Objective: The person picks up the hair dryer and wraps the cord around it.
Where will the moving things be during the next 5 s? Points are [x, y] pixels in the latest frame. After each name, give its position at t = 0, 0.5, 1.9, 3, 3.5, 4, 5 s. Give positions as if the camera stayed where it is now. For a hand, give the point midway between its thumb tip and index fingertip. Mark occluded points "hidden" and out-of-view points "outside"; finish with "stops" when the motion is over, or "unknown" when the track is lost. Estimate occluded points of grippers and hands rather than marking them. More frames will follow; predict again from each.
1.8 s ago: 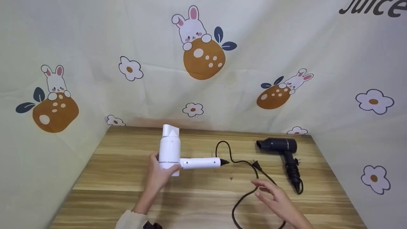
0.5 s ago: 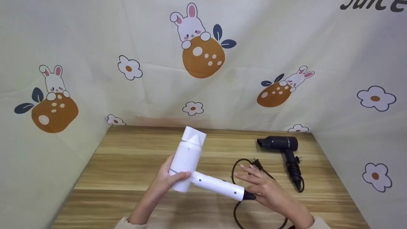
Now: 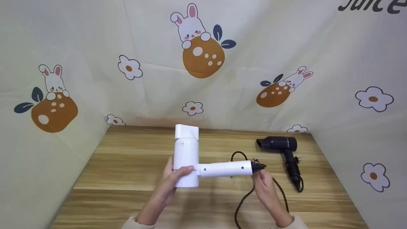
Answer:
white hair dryer with black cord: [189, 161] [191, 170] [183, 160] [198, 173] [188, 166] [183, 161] [181, 158]
left hand: [184, 163] [184, 166] [178, 162] [194, 171] [184, 167] [179, 161] [176, 160]
right hand: [246, 169] [232, 181] [228, 189] [235, 180] [240, 177] [238, 182] [231, 199]

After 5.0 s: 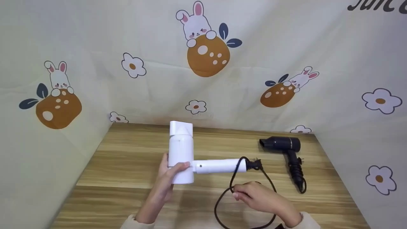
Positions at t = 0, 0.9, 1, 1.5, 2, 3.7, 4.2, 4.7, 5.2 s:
white hair dryer with black cord: [184, 157] [195, 170] [196, 169] [199, 167] [194, 160] [194, 166] [195, 169] [201, 168] [194, 159]
left hand: [180, 159] [192, 168] [191, 168] [196, 166] [190, 159] [190, 164] [191, 167] [198, 166] [191, 159]
right hand: [234, 198] [246, 175] [246, 175] [245, 185] [239, 193] [238, 181] [247, 186] [245, 182] [238, 187]

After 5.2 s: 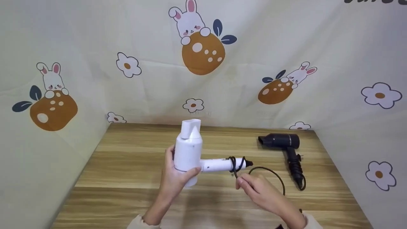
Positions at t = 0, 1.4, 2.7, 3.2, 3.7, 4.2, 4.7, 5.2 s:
white hair dryer with black cord: [191, 158] [195, 171] [198, 164] [193, 159] [189, 159] [190, 166] [195, 174] [195, 170]
left hand: [187, 158] [192, 169] [194, 163] [189, 158] [186, 159] [185, 165] [191, 172] [191, 168]
right hand: [235, 185] [236, 185] [233, 179] [223, 188] [223, 187] [230, 177] [232, 184] [236, 180]

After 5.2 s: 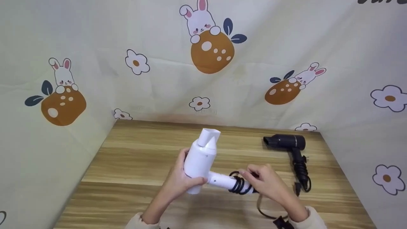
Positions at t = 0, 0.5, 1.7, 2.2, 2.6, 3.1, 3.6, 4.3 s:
white hair dryer with black cord: [202, 168] [196, 159] [192, 156] [195, 159] [198, 162] [204, 171] [198, 163] [192, 157]
left hand: [198, 166] [191, 158] [188, 158] [190, 158] [195, 163] [201, 170] [196, 161] [188, 155]
right hand: [243, 179] [235, 183] [230, 184] unknown

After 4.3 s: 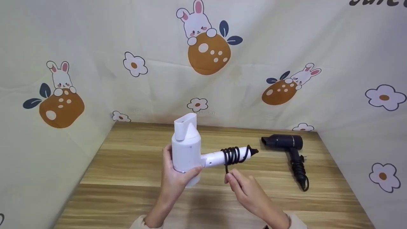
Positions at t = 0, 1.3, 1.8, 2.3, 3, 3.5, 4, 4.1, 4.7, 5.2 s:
white hair dryer with black cord: [190, 157] [197, 166] [203, 172] [205, 169] [194, 158] [197, 162] [205, 175] [206, 176] [209, 177] [204, 167]
left hand: [186, 156] [194, 165] [201, 171] [202, 167] [191, 158] [193, 161] [201, 171] [203, 174] [208, 176] [200, 165]
right hand: [224, 182] [230, 178] [233, 182] [235, 180] [221, 189] [223, 192] [234, 192] [233, 191] [236, 186] [233, 188]

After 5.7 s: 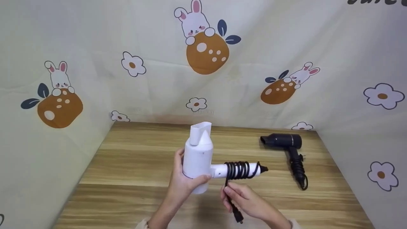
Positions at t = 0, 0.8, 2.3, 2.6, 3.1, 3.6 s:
white hair dryer with black cord: [200, 165] [205, 173] [211, 172] [218, 166] [251, 160] [257, 159]
left hand: [197, 163] [202, 172] [206, 169] [201, 159] [202, 170] [203, 172]
right hand: [222, 197] [231, 198] [226, 191] [232, 185] [253, 177] [258, 179]

